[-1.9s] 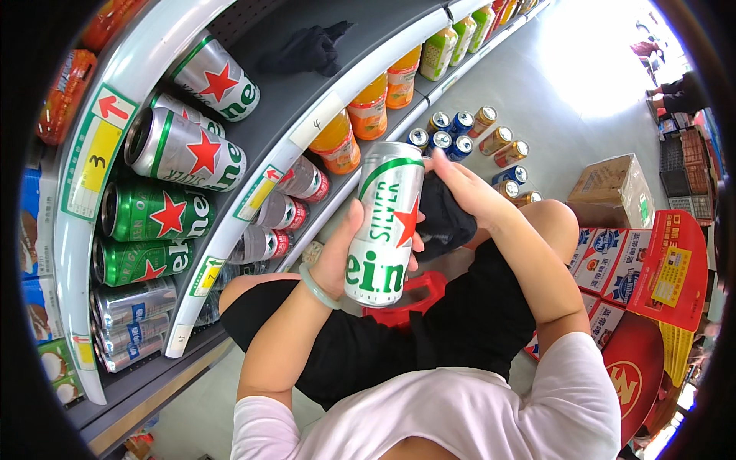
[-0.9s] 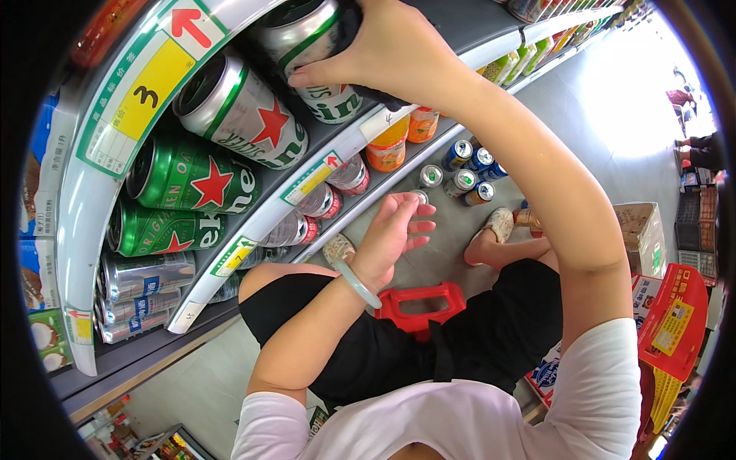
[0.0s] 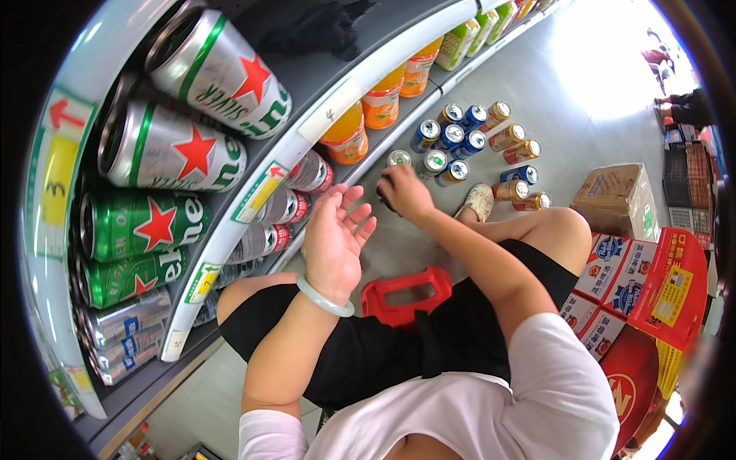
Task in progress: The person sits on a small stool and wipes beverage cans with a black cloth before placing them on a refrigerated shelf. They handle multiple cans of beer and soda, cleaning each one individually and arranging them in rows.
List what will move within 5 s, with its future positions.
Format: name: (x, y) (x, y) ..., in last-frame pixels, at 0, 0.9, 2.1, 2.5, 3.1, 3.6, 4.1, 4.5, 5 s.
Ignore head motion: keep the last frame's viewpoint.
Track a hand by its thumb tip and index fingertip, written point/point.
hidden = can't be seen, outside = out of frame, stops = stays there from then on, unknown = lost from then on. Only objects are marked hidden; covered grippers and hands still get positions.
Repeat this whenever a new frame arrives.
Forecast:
black cloth: (388, 195) hidden (384, 211) (400, 262) hidden hidden hidden hidden hidden
left hand: (335, 193)/(343, 186) (380, 186)/(391, 192) (264, 440)/(252, 441) (210, 442)/(203, 445) outside outside outside outside outside
right hand: (386, 183)/(389, 174) (388, 197)/(379, 182) (359, 216)/(359, 200) (380, 281)/(378, 269) (315, 331)/(317, 325) (272, 354)/(275, 345) (266, 346)/(273, 340) (277, 338)/(276, 324) (277, 324)/(275, 306)

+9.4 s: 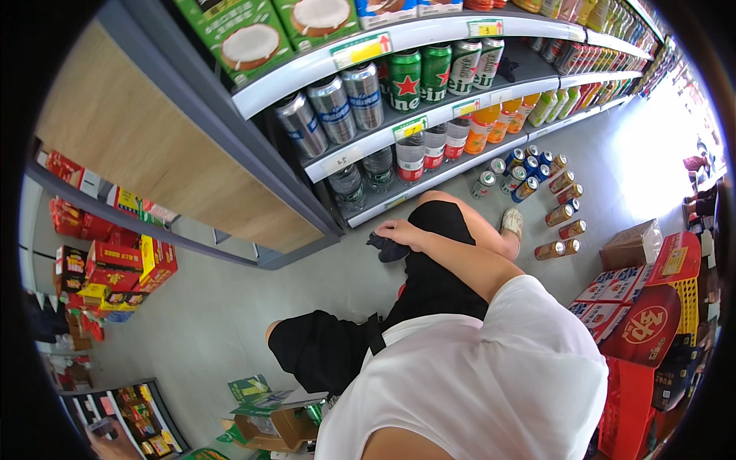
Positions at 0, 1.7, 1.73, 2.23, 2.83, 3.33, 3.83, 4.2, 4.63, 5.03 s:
black cloth: (388, 246) (404, 200) (403, 202) (411, 201) (411, 199) (411, 199) (409, 203) (412, 203) (461, 186) (523, 173)
red plastic stool: (408, 289) (408, 289) (408, 289) (408, 289) (408, 289) (408, 289) (408, 289) (408, 289) (408, 289) (430, 283)
right hand: (374, 233)/(373, 234) (395, 178)/(391, 180) (396, 178)/(392, 180) (400, 179)/(396, 181) (401, 180)/(396, 181) (400, 181)/(397, 183) (398, 183)/(396, 185) (401, 183)/(398, 185) (474, 165)/(463, 167) (537, 159)/(527, 157)

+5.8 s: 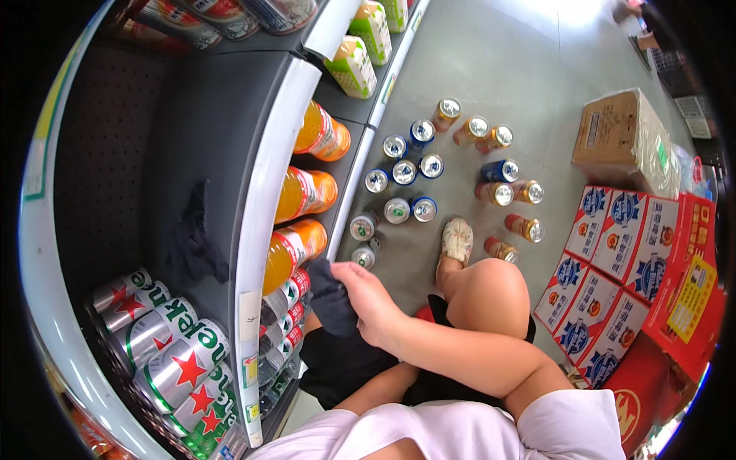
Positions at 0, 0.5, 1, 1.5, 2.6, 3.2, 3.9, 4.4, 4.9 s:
silver Heineken can: (363, 258) (363, 258) (363, 258) (363, 258) (363, 258) (368, 281) (380, 341) (382, 346) (384, 355)
black cloth: (329, 299) (298, 336) (400, 305) (388, 245) (399, 264) (406, 290) (425, 360) (431, 378) (462, 357)
crumpled black cloth: (195, 239) (195, 239) (195, 239) (185, 207) hidden (203, 104) stops
red plastic stool: (425, 314) (396, 341) (402, 349) (413, 361) stops
left hand: (416, 338)/(413, 333) (426, 319)/(422, 313) (432, 336)/(425, 322) (180, 180)/(179, 195) (325, 309)/(309, 302) (348, 314)/(331, 302) (386, 386)/(353, 316) (403, 373)/(350, 340) (411, 392)/(376, 319)
right hand: (331, 269)/(322, 275) (288, 300)/(277, 311) (398, 281)/(386, 292) (402, 214)/(379, 223) (385, 252)/(390, 239) (362, 249)/(349, 239) (394, 382)/(370, 321) (417, 376)/(411, 374) (452, 350)/(445, 335)

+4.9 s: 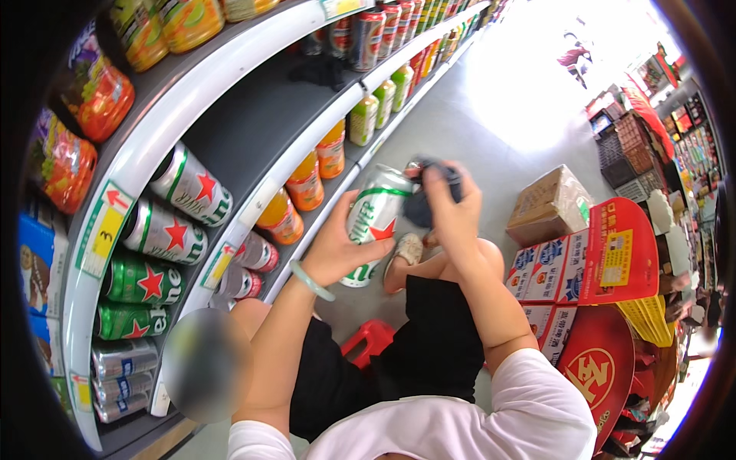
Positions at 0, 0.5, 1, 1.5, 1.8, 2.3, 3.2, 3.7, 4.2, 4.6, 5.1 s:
silver Heineken can: (374, 224) (351, 179) (287, 158) (227, 126) (198, 128) stops
silver Heineken can: (360, 229) (360, 229) (360, 229) (360, 229) (360, 229) (360, 228) (359, 228) (360, 221) (364, 206) (355, 201) (312, 149)
black cloth: (432, 192) (384, 208) (329, 174) (249, 118) (210, 117) (341, 145) (378, 219) (390, 212) (421, 186) (399, 211) (347, 145)
left hand: (395, 242)/(375, 194) (355, 199)/(322, 159) (289, 193)/(254, 146) (380, 230)/(382, 217) (388, 241)/(390, 236) (360, 279)/(362, 279) (366, 276)/(358, 266) (357, 258)/(335, 213) (373, 239)/(344, 190) (378, 235)/(348, 183) (292, 212)/(270, 168)
right hand: (428, 177)/(424, 167) (354, 208)/(374, 152) (288, 166)/(291, 140) (206, 125)/(221, 99) (179, 127)/(181, 106) (320, 107)/(311, 111) (362, 240)/(361, 222) (373, 226)/(368, 198) (391, 183)/(414, 186) (388, 179)/(380, 187) (302, 165)/(310, 146)

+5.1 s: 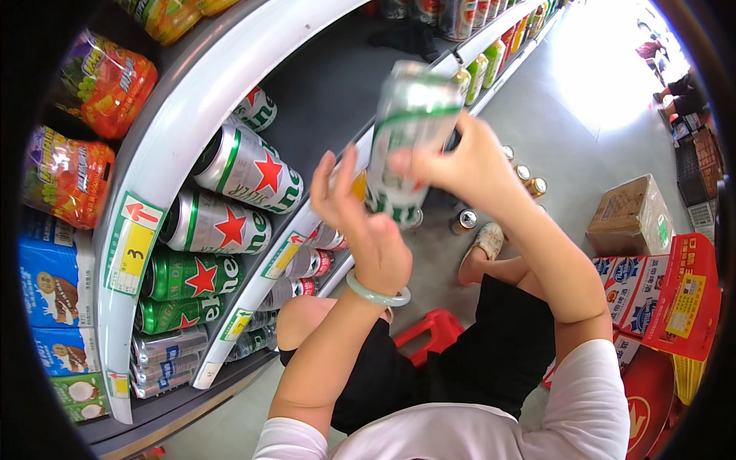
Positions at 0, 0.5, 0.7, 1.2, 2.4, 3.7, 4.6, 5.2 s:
silver Heineken can: (411, 144) (277, 109) (270, 112) (264, 118) (264, 118) (264, 118) hidden hidden
silver Heineken can: (406, 212) (406, 212) (406, 212) (406, 212) (470, 211) (407, 143) (302, 117) (290, 118)
black cloth: (452, 138) (312, 122) (299, 118) (456, 214) (518, 193) (447, 188) (347, 138) (470, 192)
left hand: (379, 223)/(351, 157) (441, 261)/(439, 225) (439, 251)/(440, 222) (508, 296)/(502, 284) (480, 257)/(441, 200) (428, 228)/(361, 190) (462, 240)/(458, 220) (459, 259)/(455, 247)
right hand: (394, 160)/(402, 132) (263, 130)/(279, 84) (248, 122)/(265, 75) (422, 205)/(429, 203) (555, 139)/(522, 146) (387, 155)/(399, 136) (294, 143)/(322, 79) (455, 199)/(464, 183)

